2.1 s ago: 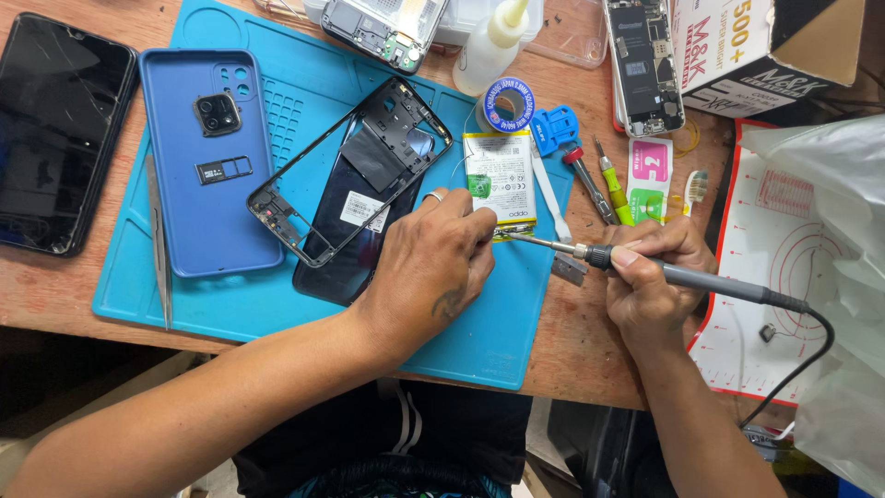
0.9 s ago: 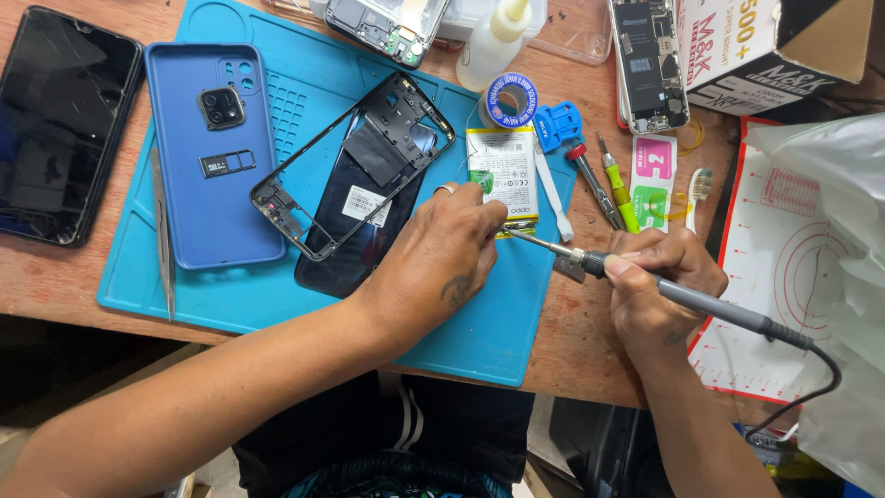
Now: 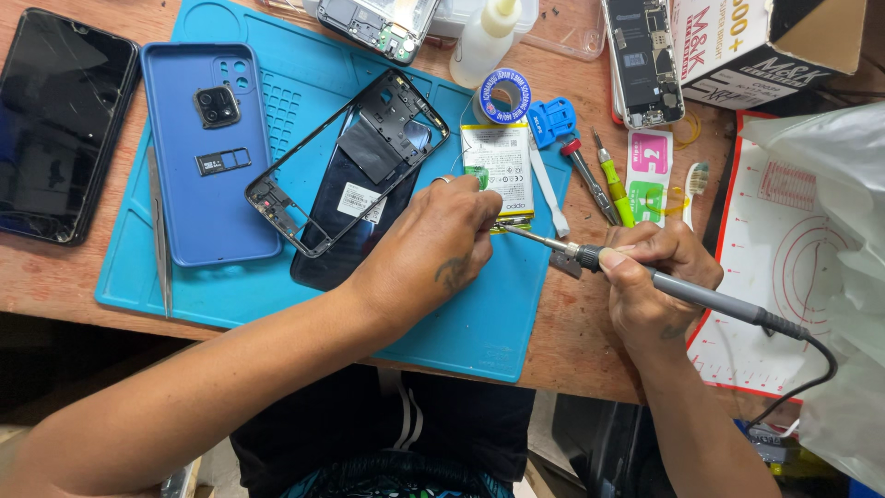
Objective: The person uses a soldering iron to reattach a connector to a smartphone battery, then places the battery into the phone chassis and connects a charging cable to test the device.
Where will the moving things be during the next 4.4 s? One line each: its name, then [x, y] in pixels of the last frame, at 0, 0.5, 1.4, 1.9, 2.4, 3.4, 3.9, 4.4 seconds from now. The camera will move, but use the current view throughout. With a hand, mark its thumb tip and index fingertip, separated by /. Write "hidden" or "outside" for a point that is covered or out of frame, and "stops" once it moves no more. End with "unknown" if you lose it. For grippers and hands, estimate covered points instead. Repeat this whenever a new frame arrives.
grey soldering iron: [657, 279] [656, 280] [646, 304] [641, 322] [640, 322] [645, 304] stops
left hand: [487, 234]/[486, 227] [486, 229]/[498, 207] [487, 238]/[505, 227] [488, 233]/[509, 214] [492, 228]/[500, 219] [491, 225]/[497, 214] [487, 231]/[494, 209] [485, 242]/[487, 231]
right hand: [613, 254]/[635, 268] [608, 252]/[636, 269] [600, 270]/[629, 282] [585, 282]/[614, 290] [581, 282]/[611, 284] [599, 270]/[626, 281] stops

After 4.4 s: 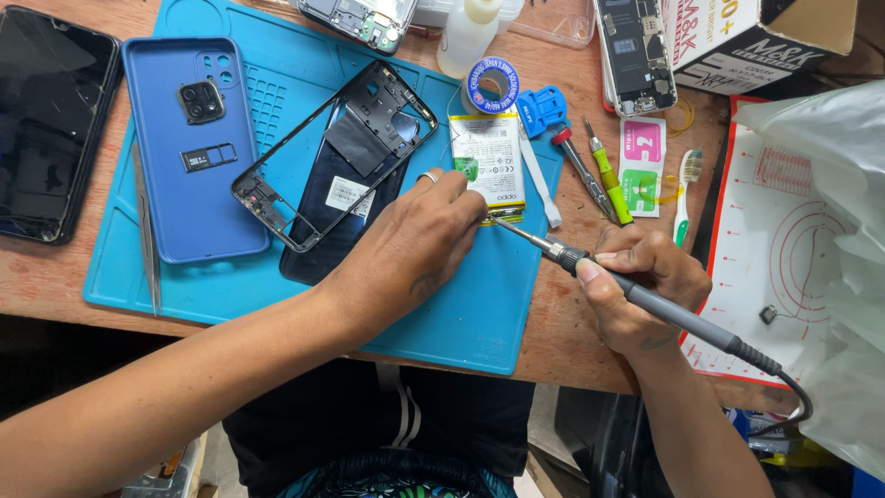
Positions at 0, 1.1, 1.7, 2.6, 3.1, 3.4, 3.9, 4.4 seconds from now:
grey soldering iron: [639, 295] [641, 292] [645, 288] [640, 290] [632, 301] [627, 317] [628, 310] [630, 308]
left hand: [474, 234]/[476, 223] [450, 244]/[467, 226] [447, 242]/[471, 222] [448, 240]/[467, 224] [447, 239]/[470, 223] [446, 239]/[466, 223] [464, 224]/[466, 218] [456, 229]/[464, 222]
right hand: [591, 263]/[619, 271] [592, 260]/[619, 272] [601, 251]/[623, 264] [595, 254]/[618, 267] [582, 264]/[613, 274] [566, 277]/[599, 283] [572, 273]/[603, 277] [576, 272]/[604, 276]

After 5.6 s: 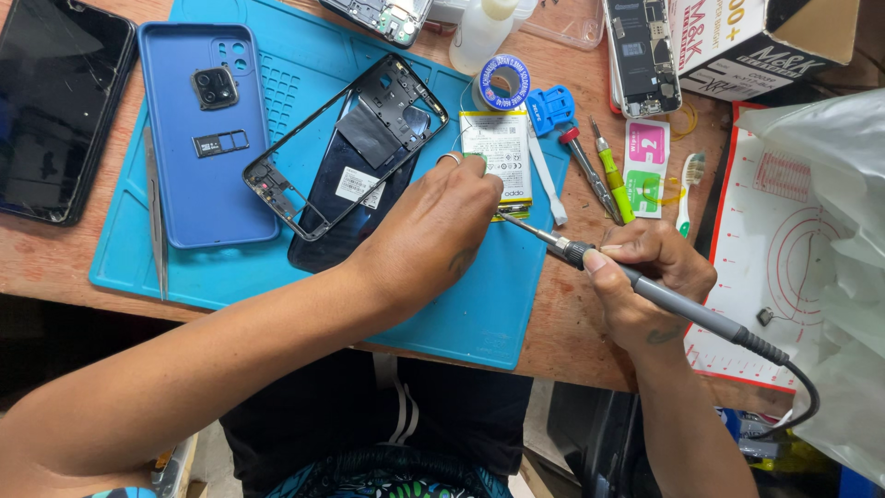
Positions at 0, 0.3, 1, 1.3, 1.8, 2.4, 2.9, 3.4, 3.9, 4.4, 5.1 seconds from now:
grey soldering iron: [644, 286] [645, 284] [644, 285] [659, 287] [656, 288] [694, 286] [673, 284] [563, 313] [552, 348] [546, 358] [541, 351]
small metal razor blade: [560, 250] [560, 250] [560, 250] [560, 250] [560, 250] [560, 250] [560, 250] [560, 250] [569, 244] [597, 257] [585, 242]
left hand: [477, 221]/[485, 207] [480, 219]/[489, 208] [481, 222]/[476, 210] [478, 223]/[478, 219] [479, 224]/[478, 217] [448, 218]/[458, 214] [536, 327]/[537, 293] [586, 333]/[583, 334] [575, 369]/[555, 392] [575, 370]/[564, 373] [570, 362]/[555, 368]
right hand: [596, 255]/[618, 260] [596, 254]/[616, 263] [599, 253]/[619, 258] [615, 251]/[637, 266] [609, 253]/[627, 263] [661, 254]/[685, 267] [720, 330]/[699, 295] [519, 474]/[510, 423] [582, 267]/[595, 239] [604, 272]/[615, 260] [612, 264]/[624, 258]

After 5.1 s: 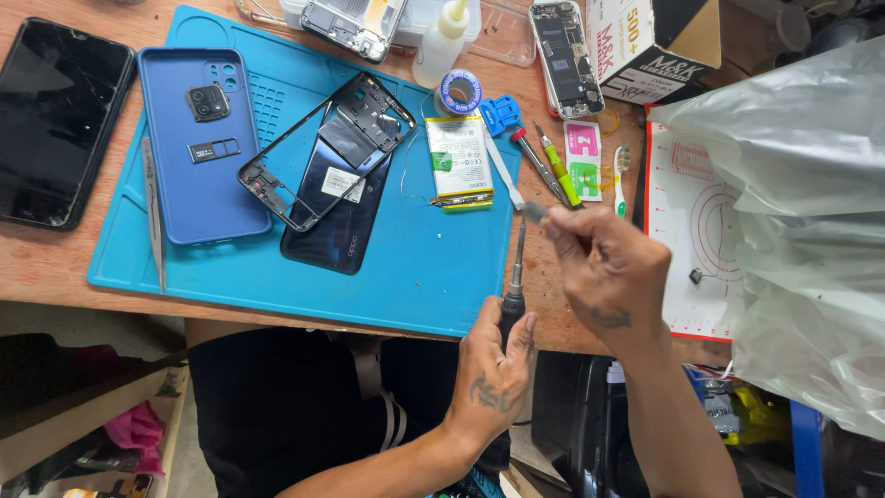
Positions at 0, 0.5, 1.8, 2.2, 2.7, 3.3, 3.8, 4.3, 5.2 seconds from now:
grey soldering iron: [512, 310] [511, 309] [512, 313] [513, 311] [502, 313] [506, 320] [506, 327] [509, 328] [530, 313]
small metal razor blade: [535, 212] [537, 211] [551, 203] [567, 201] [521, 219] [539, 201] [550, 227] [562, 225] [597, 208]
left hand: [536, 312]/[526, 325] [532, 312]/[522, 327] [536, 318]/[527, 326] [518, 312]/[542, 326] [479, 308]/[511, 357] [482, 308]/[517, 347] [481, 309]/[517, 363] [483, 308]/[513, 366] [523, 319]/[531, 344]
right hand: [556, 219]/[564, 212] [558, 223]/[568, 218] [566, 220]/[573, 213] [580, 218]/[594, 204] [537, 220]/[541, 212] [550, 209]/[554, 204] [554, 221]/[556, 215] [567, 222]/[571, 214] [606, 218]/[616, 210]

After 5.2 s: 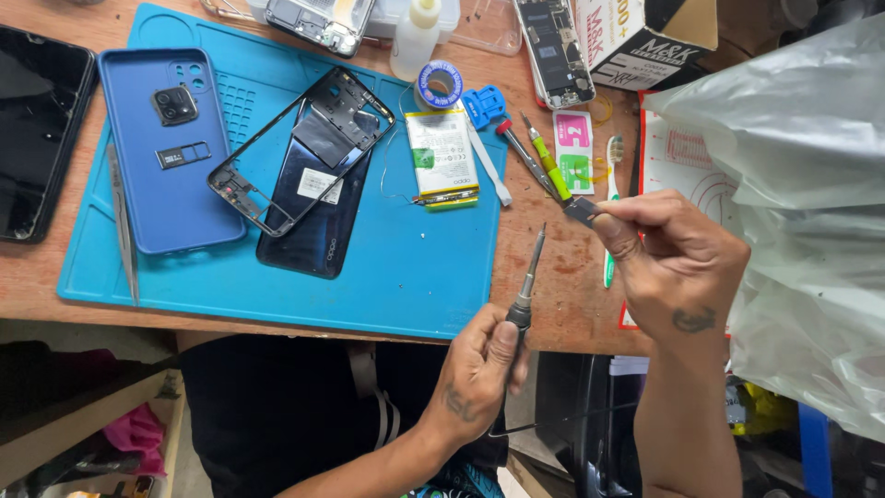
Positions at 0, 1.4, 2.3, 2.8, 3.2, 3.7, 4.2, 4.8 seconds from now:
grey soldering iron: [519, 317] [514, 318] [510, 313] [543, 260] [619, 263] [677, 191] [609, 186] [592, 212]
small metal razor blade: [582, 210] [556, 212] [573, 195] [534, 242] stops
left hand: [511, 324]/[521, 348] [535, 331]/[516, 341] [530, 326]/[514, 334] [558, 268]/[554, 272] [643, 275]/[615, 271] [421, 209]/[422, 182] [413, 202]/[429, 185] [428, 203]/[427, 194]
right hand: [595, 219]/[604, 211] [563, 227]/[574, 220] [578, 210]/[585, 202] [600, 467]/[588, 451] [637, 302]/[620, 273] [718, 213]/[696, 202] [604, 183]/[611, 177] [573, 200]/[586, 201]

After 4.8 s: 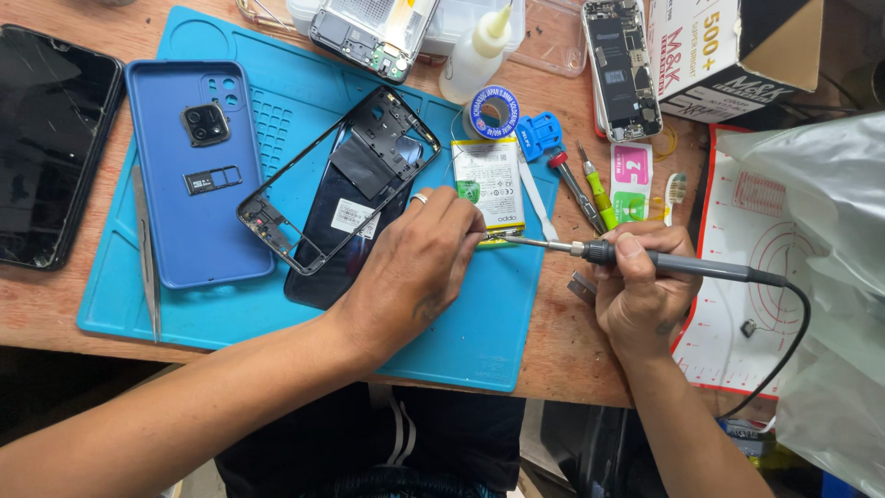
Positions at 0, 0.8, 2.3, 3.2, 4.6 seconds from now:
left hand: [473, 238]/[473, 229] [473, 234]/[468, 228] [476, 234]/[471, 228] [442, 272]/[464, 262] [462, 255]/[477, 242]
right hand: [628, 242]/[641, 245] [618, 242]/[631, 246] [616, 249]/[628, 253] stops

